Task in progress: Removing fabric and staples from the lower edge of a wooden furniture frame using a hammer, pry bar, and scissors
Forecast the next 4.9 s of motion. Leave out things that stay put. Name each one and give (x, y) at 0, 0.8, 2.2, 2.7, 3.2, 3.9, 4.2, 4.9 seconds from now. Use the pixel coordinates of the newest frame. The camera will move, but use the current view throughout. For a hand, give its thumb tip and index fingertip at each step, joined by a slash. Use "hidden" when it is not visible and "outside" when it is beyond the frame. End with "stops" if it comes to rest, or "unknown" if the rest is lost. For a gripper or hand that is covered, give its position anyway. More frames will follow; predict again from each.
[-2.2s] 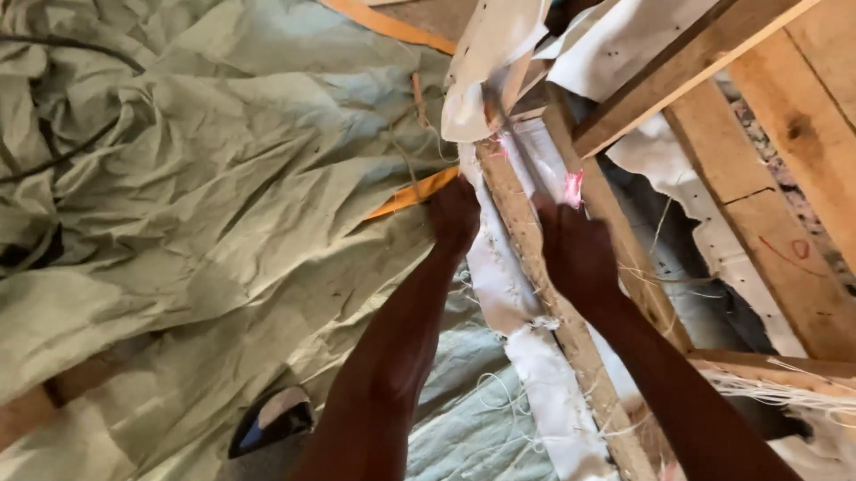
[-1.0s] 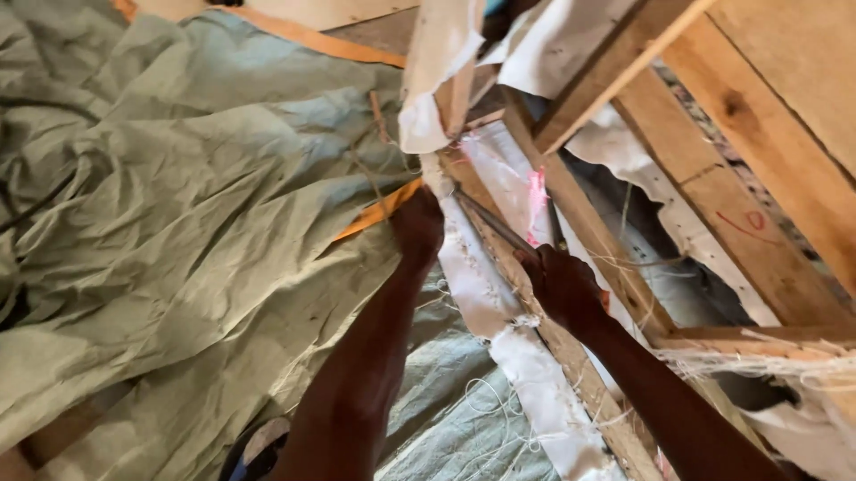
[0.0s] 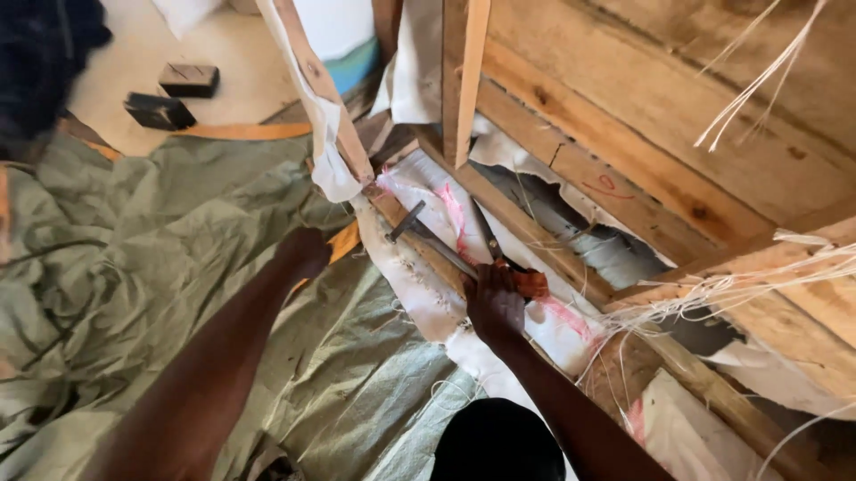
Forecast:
metal hammer: (436, 246) (435, 245) (461, 239) (467, 244) (416, 228) (376, 289) (382, 289) (369, 283)
wide white fabric flap with tack holes: (318, 114) (318, 114) (352, 88) (356, 87) (316, 90) (296, 84) (319, 88) (318, 100)
left hand: (329, 251)/(317, 253) (326, 213)/(293, 195) (326, 152)/(323, 161) (341, 121)/(353, 124) (305, 157)/(300, 162) (290, 128)/(295, 146) (328, 128)/(324, 140) (310, 134)/(317, 144)
right hand: (461, 277)/(480, 278) (456, 277)/(475, 275) (461, 274)/(493, 273) (460, 274)/(490, 270) (428, 252)/(446, 255) (382, 312)/(393, 330) (385, 314)/(398, 338) (371, 309)/(381, 333)

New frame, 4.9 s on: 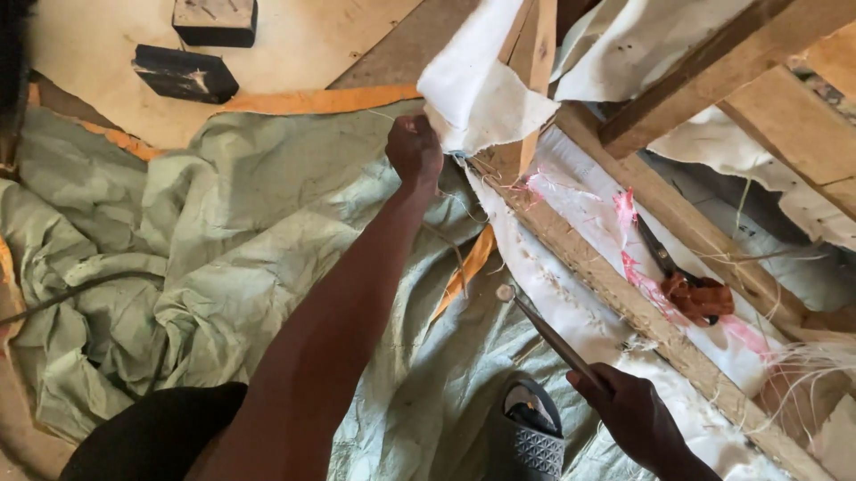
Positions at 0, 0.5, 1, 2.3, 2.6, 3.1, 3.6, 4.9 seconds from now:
metal hammer: (548, 334) (543, 309) (527, 227) (515, 215) (524, 224) (521, 256) (500, 243) (516, 224)
wide white fabric flap with tack holes: (479, 83) (503, 75) stops
long frayed white fabric strip: (562, 297) (562, 297) (539, 286) (541, 293) (552, 298) (560, 315) (555, 310) (559, 306)
left hand: (418, 116)/(420, 127) (451, 181)/(462, 189) (489, 216)/(482, 217) (496, 218)/(492, 239) (512, 221)/(494, 239) (499, 226)/(494, 252) stops
right hand: (570, 376)/(582, 402) (564, 351)/(580, 386) (549, 270)/(554, 295) (545, 269)/(554, 261) (542, 265)/(571, 280) (548, 285)/(569, 278) (534, 291)/(552, 281) (537, 271)/(559, 269)

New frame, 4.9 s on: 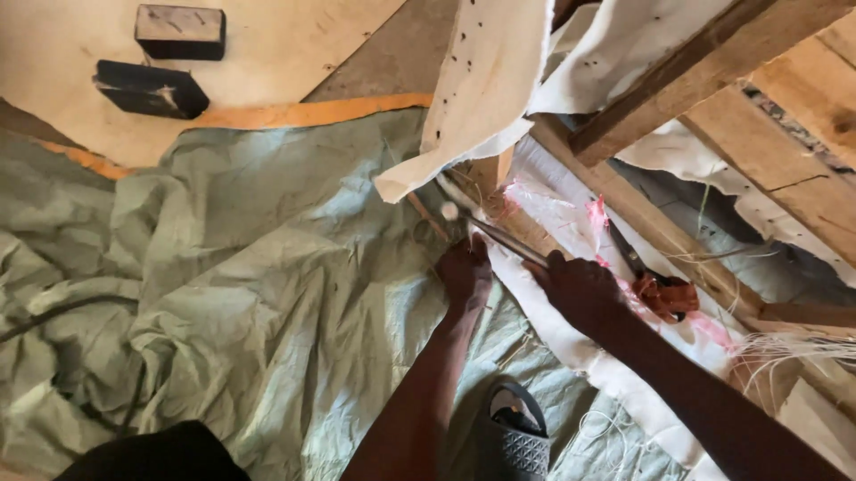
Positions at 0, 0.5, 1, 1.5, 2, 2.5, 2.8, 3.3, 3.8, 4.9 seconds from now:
metal hammer: (498, 238) (499, 250) (519, 250) (495, 242) (484, 269) (436, 300) (491, 252) (435, 305) (478, 331) (563, 390)
long frayed white fabric strip: (542, 314) (543, 322) (536, 308) (537, 321) (523, 280) (516, 281) (545, 322) (517, 276) (520, 285) (539, 299)
left hand: (480, 236)/(479, 263) (489, 248)/(482, 261) (488, 232)/(483, 255) (479, 237)/(482, 262) (491, 245)/(481, 264) (477, 235)/(471, 256) (484, 240)/(475, 259) (480, 239)/(476, 261) (481, 240)/(482, 255) (481, 213)/(470, 225)
right hand: (520, 283)/(541, 280) (539, 289)/(559, 292) (551, 302)/(558, 333) (533, 288)/(542, 285) (520, 308)/(550, 314) (506, 321)/(521, 310) (533, 284)/(561, 289) (512, 322)/(533, 310) (550, 328)/(550, 307) (658, 309)/(660, 307)

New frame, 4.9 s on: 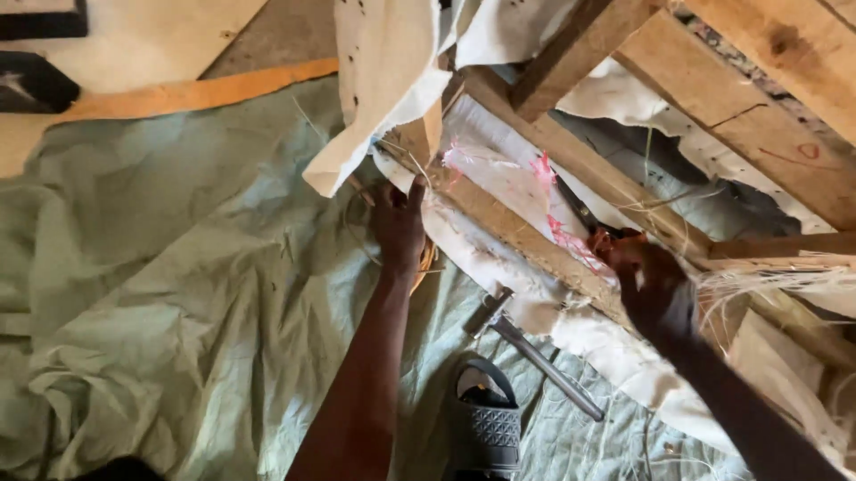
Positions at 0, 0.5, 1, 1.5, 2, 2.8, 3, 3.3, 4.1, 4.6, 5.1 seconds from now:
scissors with orange-brown wrapped handles: (598, 232) (584, 212) (473, 204) (445, 190) (425, 180) (443, 174) (427, 174) (426, 177) (435, 174) (422, 171) (416, 172)
left hand: (423, 182)/(414, 197) (419, 180)/(422, 208) (413, 180)/(424, 205) (407, 179)/(415, 201) (403, 181)/(410, 206) (399, 184)/(411, 193) (399, 179)/(409, 199) (398, 165)/(408, 191) (390, 172)/(404, 198) (391, 162)/(395, 167) (394, 164)/(405, 182)
right hand: (614, 262)/(617, 260) (588, 227)/(590, 232) (503, 228)/(478, 199) (484, 220)/(461, 190) (459, 185)/(459, 183) (483, 182)/(460, 173) (471, 197)/(447, 179) (482, 209)/(442, 178) (504, 178)/(459, 164) (463, 191)/(456, 179) (454, 205)/(432, 184)

